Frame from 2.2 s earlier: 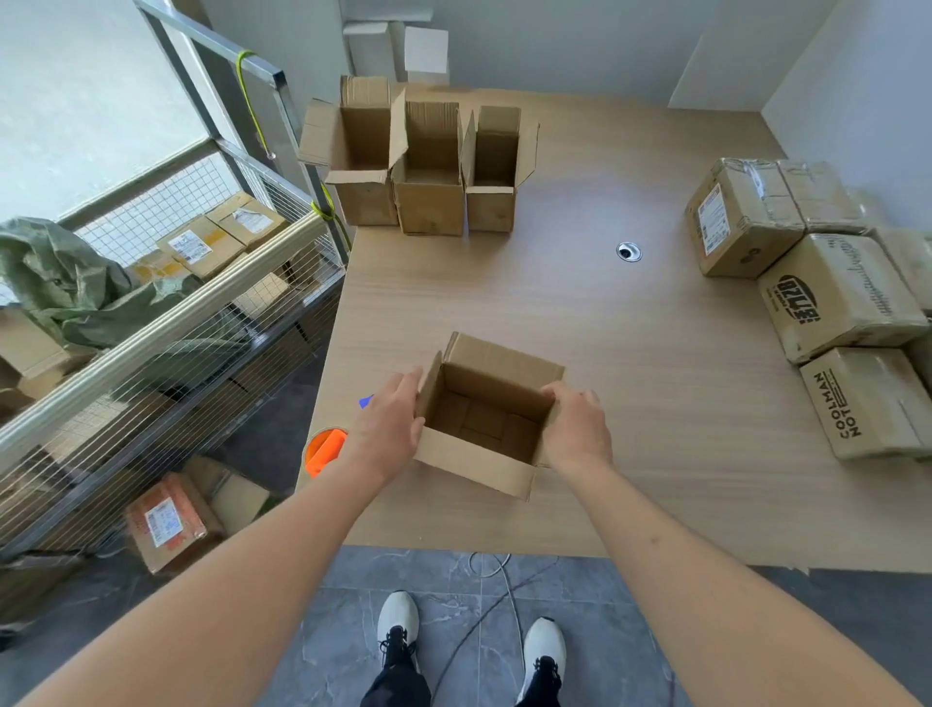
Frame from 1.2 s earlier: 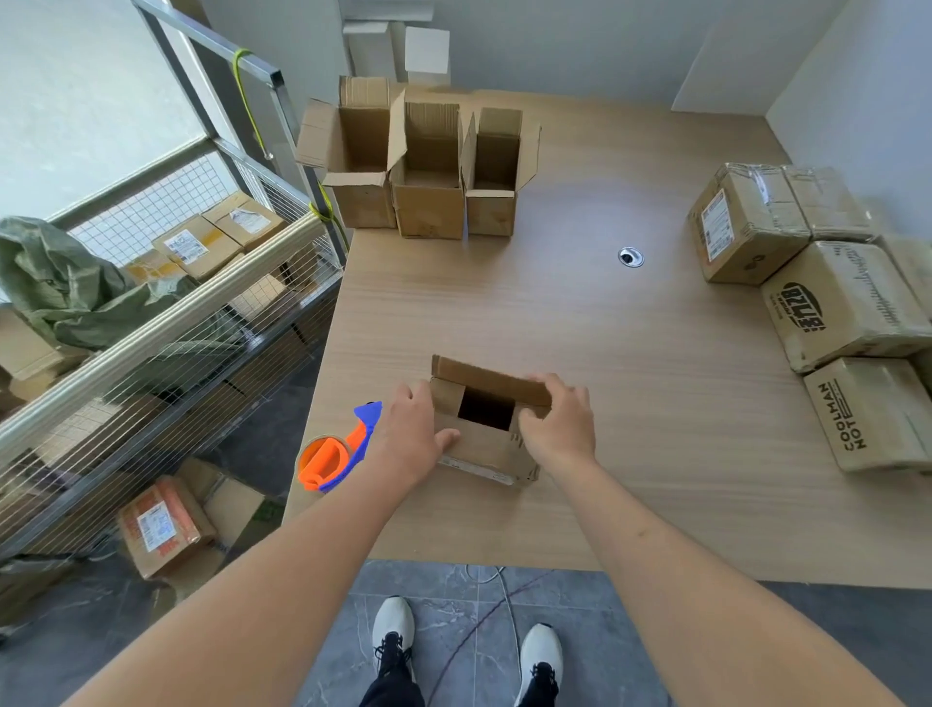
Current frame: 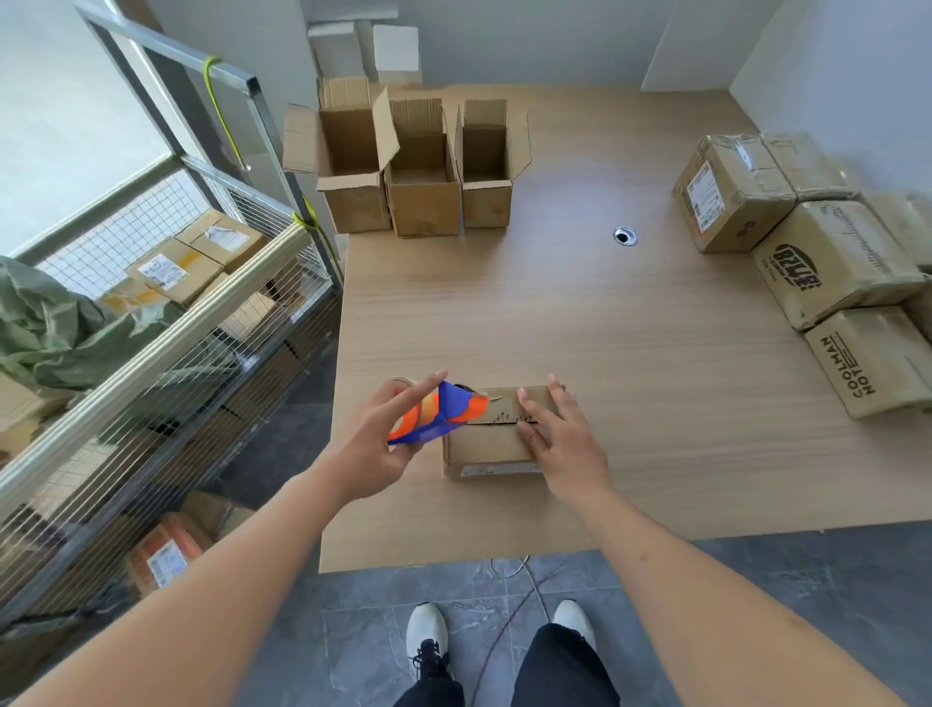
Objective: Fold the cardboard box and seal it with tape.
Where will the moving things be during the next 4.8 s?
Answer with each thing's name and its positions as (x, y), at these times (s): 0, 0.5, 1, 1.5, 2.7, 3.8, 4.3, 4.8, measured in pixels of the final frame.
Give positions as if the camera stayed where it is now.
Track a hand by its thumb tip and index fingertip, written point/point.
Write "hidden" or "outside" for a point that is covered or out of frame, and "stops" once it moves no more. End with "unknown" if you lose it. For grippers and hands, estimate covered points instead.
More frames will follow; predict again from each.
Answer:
small brown cardboard box: (499, 431) (513, 434) (523, 433) stops
orange and blue tape dispenser: (433, 414) (485, 415) (491, 411) (482, 415) (496, 414) (510, 423) (516, 417) (517, 415)
left hand: (415, 441)/(438, 371) (431, 429)/(491, 380) (429, 425)/(488, 382) (429, 428)/(491, 384) (440, 430)/(503, 382) (475, 421)/(508, 377) (478, 410)/(512, 372) (480, 414)/(516, 372)
right hand: (521, 422)/(519, 390) (535, 417)/(526, 389) (523, 426)/(497, 406) (523, 414)/(497, 407) (515, 409)/(516, 404) (589, 411)/(590, 414) (576, 421)/(579, 423) (569, 418)/(572, 411)

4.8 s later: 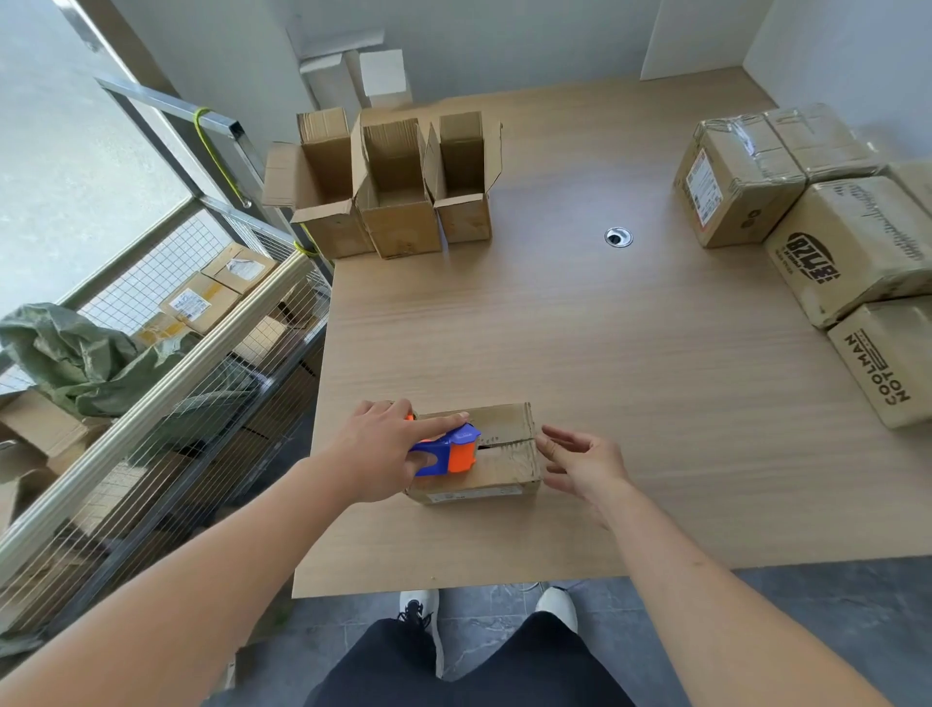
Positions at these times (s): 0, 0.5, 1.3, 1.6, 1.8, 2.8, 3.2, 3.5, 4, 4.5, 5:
small brown cardboard box: (478, 456) (464, 462) (454, 454) (456, 451) (449, 451) (420, 406) stops
orange and blue tape dispenser: (437, 448) (420, 455) (336, 479) (348, 490) (331, 510) (360, 476) (375, 462) (376, 460) (373, 455) (382, 470) (343, 496)
left hand: (429, 440)/(463, 397) (430, 434)/(459, 405) (353, 457)/(381, 433) (357, 465)/(383, 441) (348, 483)/(376, 465) (355, 493)/(376, 427) (369, 490)/(389, 412) (371, 486)/(397, 412) (363, 475)/(395, 420) (372, 482)/(404, 418) (341, 482)/(373, 443)
right hand: (535, 440)/(542, 431) (507, 419)/(503, 392) (506, 438)/(512, 387) (410, 448)/(473, 415) (408, 452)/(468, 407) (395, 444)/(391, 453) (424, 465)/(422, 449) (425, 469)/(427, 451) (428, 418)/(413, 438) (432, 422)/(429, 420) (483, 431)/(481, 431)

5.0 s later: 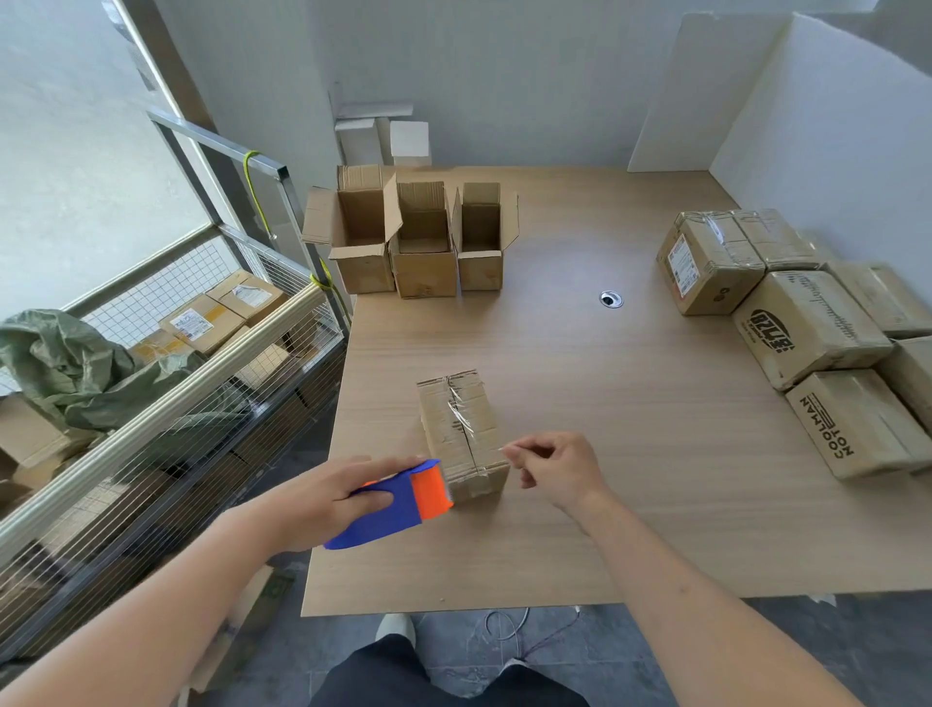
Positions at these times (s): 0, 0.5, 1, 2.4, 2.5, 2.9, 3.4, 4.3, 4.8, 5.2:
small brown cardboard box: (463, 434) (463, 434) (463, 434) (447, 427) (445, 427) (449, 417) (450, 417) (423, 418) stops
orange and blue tape dispenser: (389, 504) (377, 512) (394, 507) (401, 507) (389, 509) (362, 481) (346, 464) (362, 476) (374, 474) (380, 487)
left hand: (386, 492)/(419, 457) (381, 496)/(408, 465) (399, 491)/(421, 455) (400, 484)/(403, 493) (388, 484)/(387, 492) (357, 482)/(361, 431) (336, 484)/(358, 428) (349, 499)/(387, 446) (364, 496)/(401, 442) (365, 503)/(405, 448)
right hand: (509, 456)/(507, 456) (517, 461)/(516, 459) (509, 460)/(510, 449) (436, 482)/(438, 448) (436, 478)/(438, 450) (494, 464)/(452, 421) (413, 467)/(420, 413) (401, 478)/(396, 461) (420, 444)/(413, 459) (423, 465)/(423, 464)

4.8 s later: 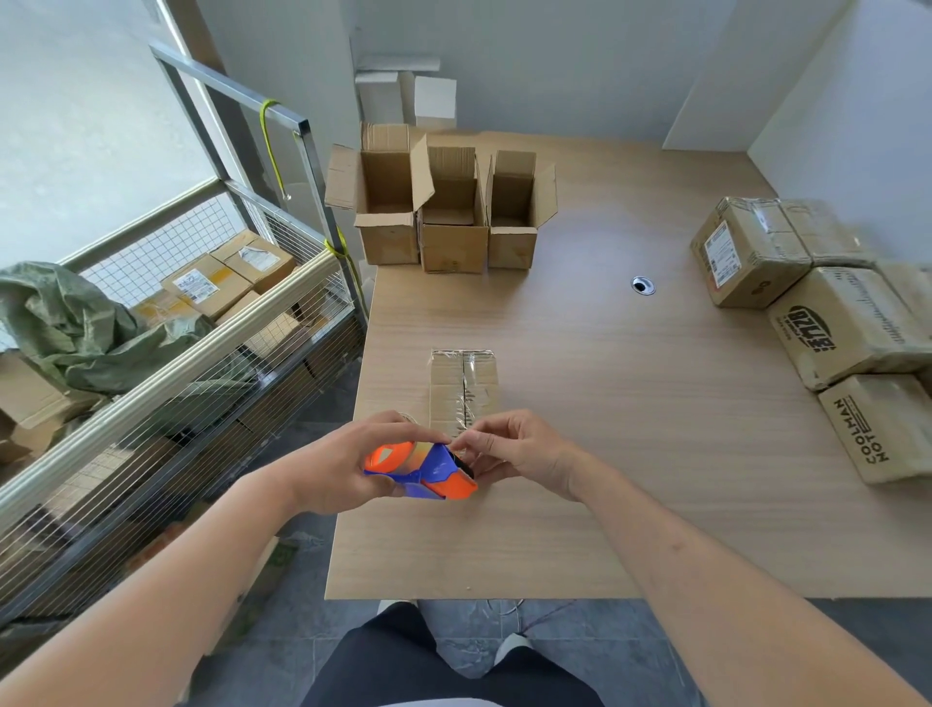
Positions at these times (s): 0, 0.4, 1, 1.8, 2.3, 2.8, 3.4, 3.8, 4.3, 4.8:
orange and blue tape dispenser: (417, 466) (421, 480) (415, 484) (378, 472) (382, 476) (370, 497) (387, 480) (405, 465) (403, 464) (369, 472)
left hand: (405, 488)/(447, 435) (405, 495)/(450, 440) (405, 476)/(440, 437) (380, 448)/(413, 423) (385, 449)/(418, 423) (361, 466)/(389, 436) (383, 452)/(396, 422) (410, 471)/(399, 417) (396, 465)/(394, 428) (452, 475)/(453, 448)
right hand: (465, 436)/(455, 451) (465, 457)/(464, 456) (488, 449)/(487, 452) (508, 452)/(507, 454) (449, 458)/(455, 406) (452, 451)/(449, 411) (438, 464)/(445, 415) (440, 444)/(448, 419) (430, 489)/(448, 415) (458, 490)/(458, 427)

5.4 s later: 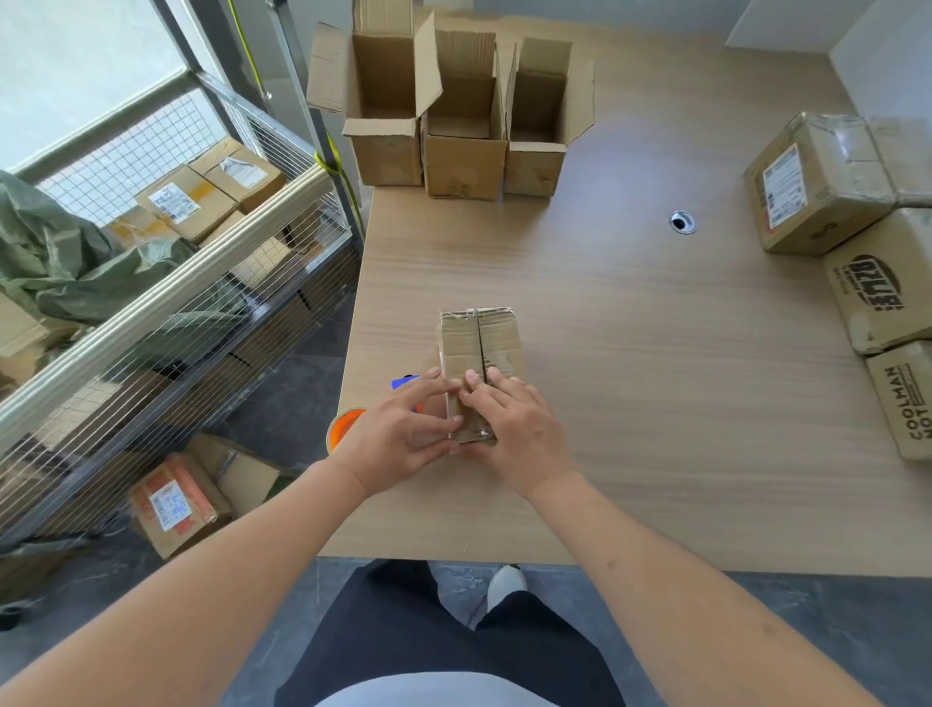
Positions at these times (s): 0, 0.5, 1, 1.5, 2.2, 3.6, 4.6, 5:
small brown cardboard box: (481, 373) (490, 377) (493, 379) (496, 382) (515, 389) (533, 418) (517, 385) (521, 380)
left hand: (453, 445)/(459, 428) (472, 453)/(466, 433) (488, 462)/(478, 431) (504, 454)/(482, 423) (515, 465)/(527, 427) (534, 474)/(511, 402) (515, 439)/(522, 421) (515, 442)/(530, 415)
right hand: (455, 449)/(469, 397) (500, 443)/(507, 426) (544, 443)/(543, 426) (539, 446)/(547, 423) (578, 440)/(565, 414) (578, 402)/(569, 389) (539, 455)/(542, 400) (556, 443)/(560, 408)

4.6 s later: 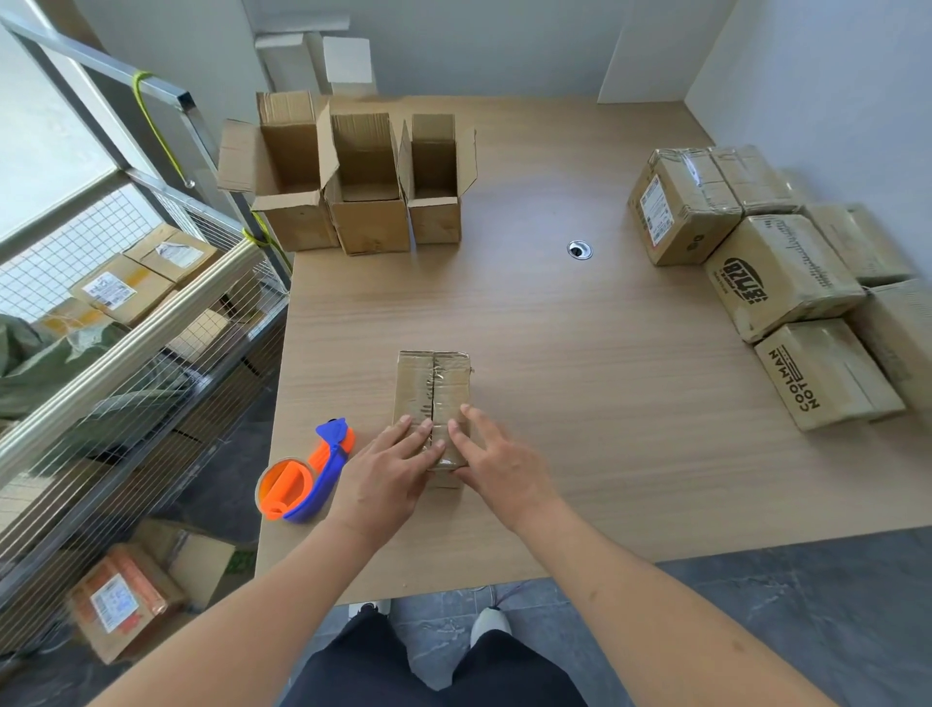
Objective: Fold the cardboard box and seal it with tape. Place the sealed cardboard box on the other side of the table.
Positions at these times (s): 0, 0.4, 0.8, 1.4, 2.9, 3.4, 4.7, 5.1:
small brown cardboard box: (433, 413) (436, 408) (437, 407) (435, 407) (412, 404) (404, 392) outside outside
left hand: (428, 462)/(435, 445) (433, 465)/(443, 438) (433, 471)/(444, 437) (433, 472)/(444, 439) (354, 438)/(384, 398) (337, 406)/(352, 359) (819, 269)/(805, 205) (910, 283)/(892, 243)
right hand: (458, 475)/(455, 423) (473, 461)/(474, 428) (472, 462)/(481, 472) (474, 456)/(475, 467) (386, 472)/(428, 385) (374, 411)/(417, 353) outside outside

